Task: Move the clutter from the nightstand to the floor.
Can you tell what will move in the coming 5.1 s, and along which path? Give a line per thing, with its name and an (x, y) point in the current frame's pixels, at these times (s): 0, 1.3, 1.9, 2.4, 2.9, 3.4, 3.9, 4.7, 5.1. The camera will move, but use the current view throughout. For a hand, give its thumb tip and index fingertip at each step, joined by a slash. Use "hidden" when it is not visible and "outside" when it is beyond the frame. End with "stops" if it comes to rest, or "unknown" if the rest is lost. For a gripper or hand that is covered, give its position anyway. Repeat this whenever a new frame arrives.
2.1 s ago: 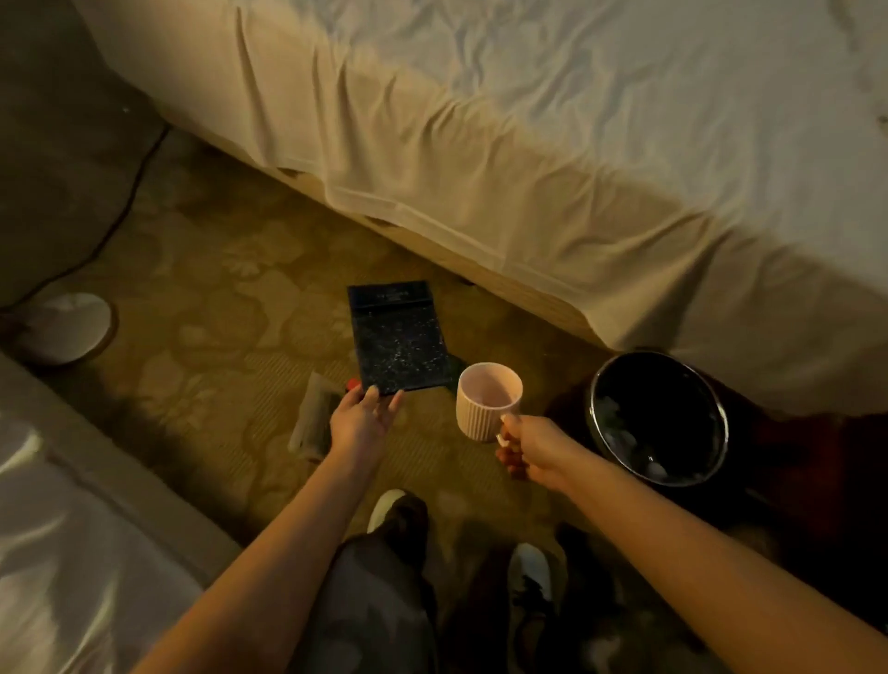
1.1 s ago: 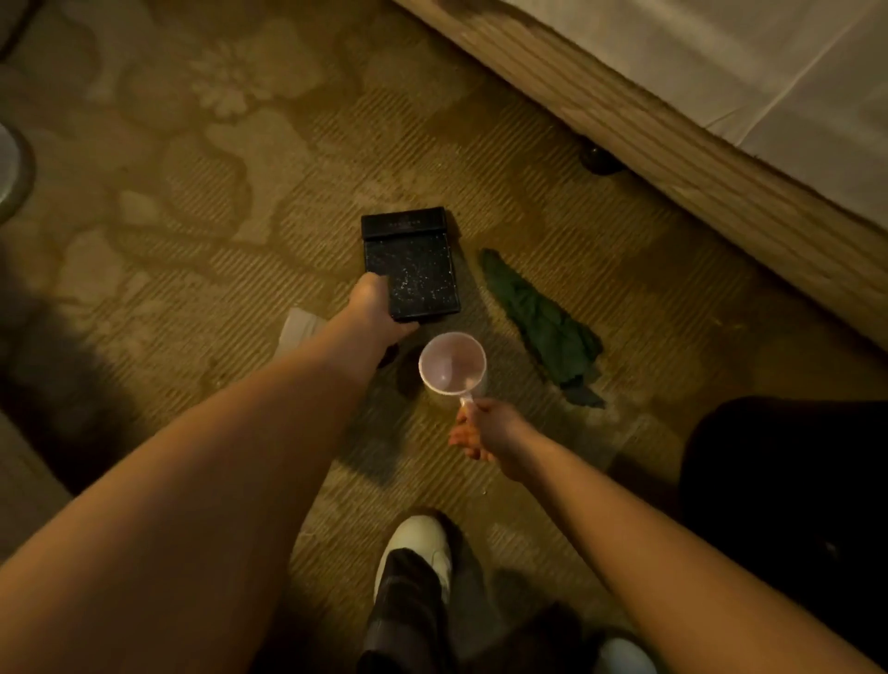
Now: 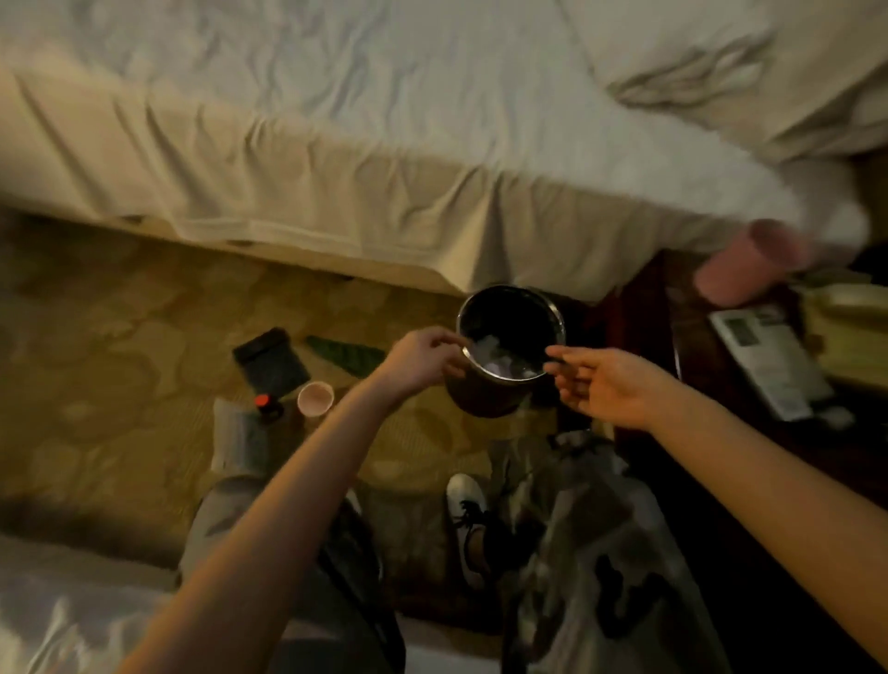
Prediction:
white remote with display: (760, 363) (763, 377) (707, 430) (701, 415) (665, 418) (388, 354) (260, 381) (361, 383) (372, 395)
grey TV remote: (794, 350) (794, 350) (794, 350) (780, 341) (757, 338) (519, 320) (372, 339) (409, 352) (420, 362)
left hand: (456, 348)/(467, 344) (710, 431)/(715, 420) (717, 438)/(691, 393) (710, 422)/(682, 380) (658, 420)/(652, 405) (371, 365)/(387, 351) (245, 389)/(258, 371) (351, 383)/(356, 385) (367, 400)/(365, 399)
right hand: (562, 360)/(547, 354) (769, 391)/(797, 407) (771, 420)/(760, 430) (765, 371)/(802, 377) (757, 351)/(739, 359) (526, 325)/(518, 348) (367, 341)/(382, 355) (404, 357)/(414, 370) (417, 383)/(437, 377)

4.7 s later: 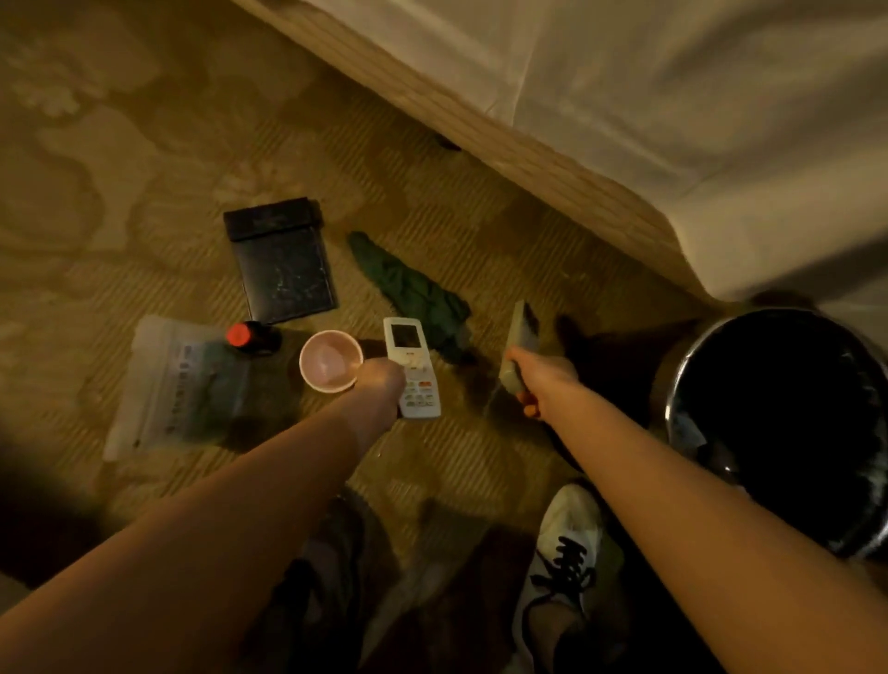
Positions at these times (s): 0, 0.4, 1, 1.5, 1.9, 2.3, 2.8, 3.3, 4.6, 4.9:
white remote with display: (412, 367) (423, 377) (413, 389) stops
grey TV remote: (519, 347) (521, 352) (516, 365) stops
left hand: (396, 364)/(403, 367) (414, 387)/(411, 376) (482, 412)/(500, 427) unknown
right hand: (504, 351)/(512, 375) (502, 385)/(537, 382) (535, 466)/(524, 465) unknown

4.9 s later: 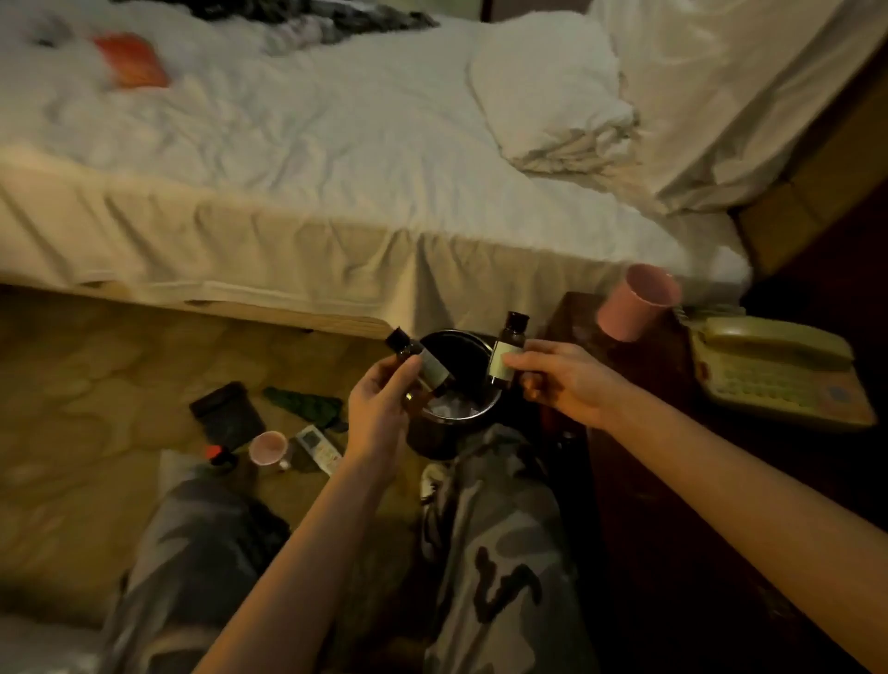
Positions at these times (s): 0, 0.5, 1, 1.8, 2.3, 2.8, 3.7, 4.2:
small dark bottle with white label: (420, 361) (126, 414) (177, 446) (272, 409) stops
small dark bottle with white label: (506, 352) (290, 384) (282, 400) (294, 424) stops
left hand: (417, 361)/(420, 354) (135, 412)/(120, 408) (194, 444)/(174, 442) (279, 413)/(270, 407) (261, 417)/(258, 402) (252, 403)/(255, 403) (617, 380)/(621, 374) (667, 403)/(665, 393)
right hand: (504, 364)/(501, 355) (281, 397)/(291, 376) (275, 412)/(280, 397) (294, 424)/(292, 417) (309, 432)/(311, 422) (364, 410)/(352, 410) (755, 413)/(739, 414) (787, 405)/(779, 406)

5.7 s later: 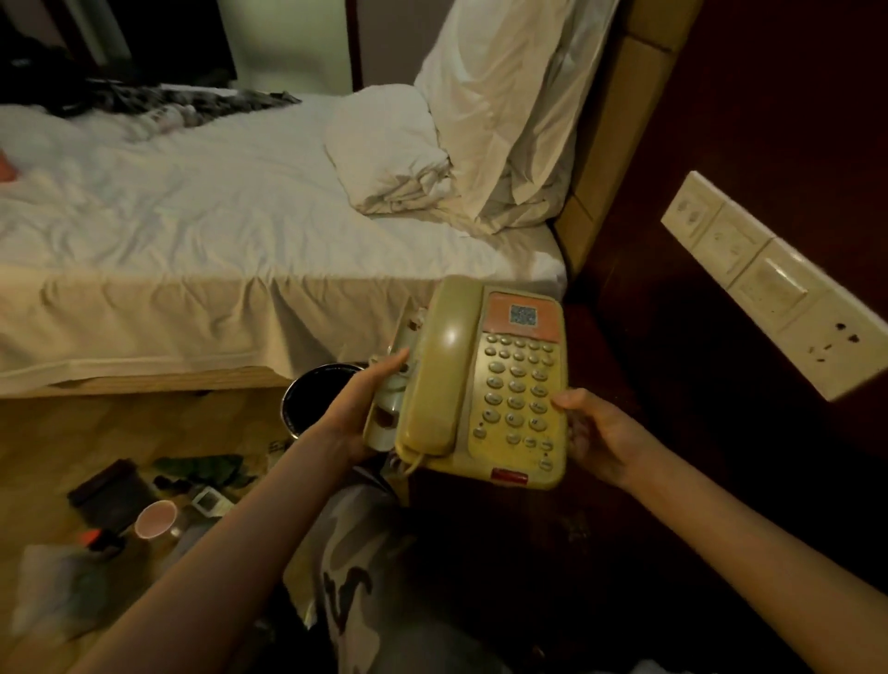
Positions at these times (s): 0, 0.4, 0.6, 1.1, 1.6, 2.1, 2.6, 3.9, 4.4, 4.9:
yellowed telephone: (479, 382) (373, 356) (356, 353) (337, 362) (293, 382) (58, 480) (73, 571) (144, 606) (131, 599) (131, 599)
pink mesh cup: (458, 305) (458, 305) (458, 305) (452, 295) (386, 297) (166, 375) (152, 469) (195, 539) stops
left hand: (421, 349)/(443, 363) (313, 365)/(338, 367) (295, 367)/(319, 360) (295, 380)/(314, 379) (239, 412)/(260, 398) outside/(23, 521) (42, 624)/(66, 601) (104, 666)/outside (140, 658)/(131, 665) (189, 563)/(197, 559)
right hand: (544, 397)/(519, 390) (464, 322)/(452, 337) (458, 316)/(455, 331) (456, 291)/(460, 312) (401, 315)/(396, 308) (201, 387)/(190, 384) (181, 470)/(171, 464) (234, 529)/(239, 527) (260, 536)/(263, 527) (247, 498)/(247, 499)

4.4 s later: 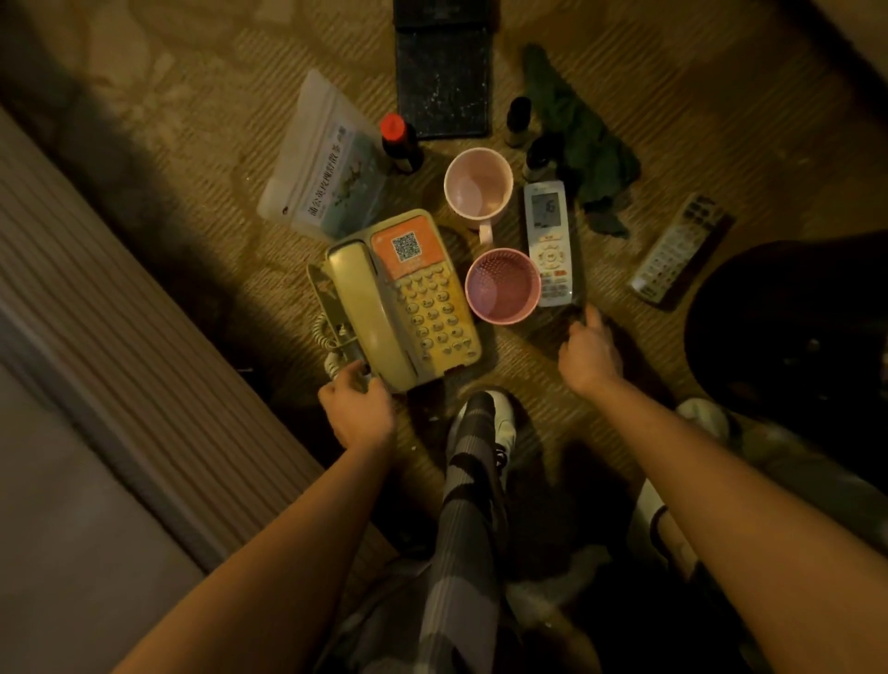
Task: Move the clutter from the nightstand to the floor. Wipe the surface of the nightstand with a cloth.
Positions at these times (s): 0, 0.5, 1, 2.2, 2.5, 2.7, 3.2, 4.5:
dark green cloth: (583, 139) (583, 139) (583, 139) (594, 130) (811, 239) hidden hidden hidden
left hand: (368, 376)/(358, 361) (486, 358)/(495, 353) (736, 313)/(724, 317) (640, 180)/(624, 168) outside unknown
right hand: (565, 341)/(572, 322) (635, 332)/(622, 318) outside outside outside unknown

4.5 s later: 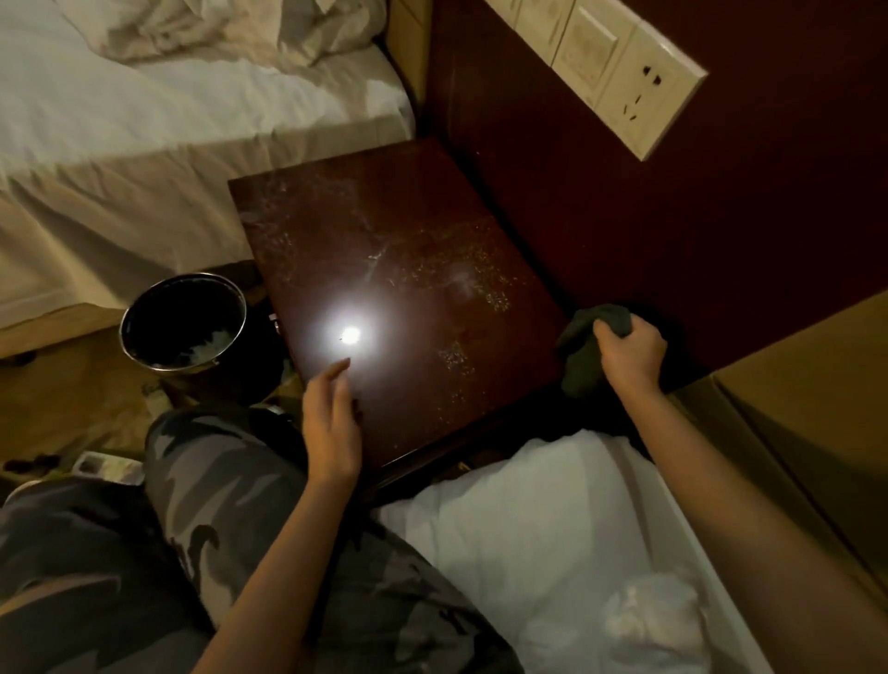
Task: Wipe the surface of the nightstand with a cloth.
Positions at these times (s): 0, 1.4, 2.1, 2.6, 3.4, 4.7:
dark green cloth: (592, 347) (426, 384) (344, 374) (364, 377) (548, 324) (466, 288)
left hand: (343, 378)/(352, 362) (252, 386)/(309, 385) (217, 409)/(259, 414) (245, 388)/(286, 377) (429, 404)/(435, 375) (426, 401)/(436, 387)
right hand: (602, 322)/(598, 331) (374, 406)/(381, 359) (307, 410)/(290, 375) (329, 411)/(310, 376) (518, 337)/(528, 306) (449, 307)/(434, 273)

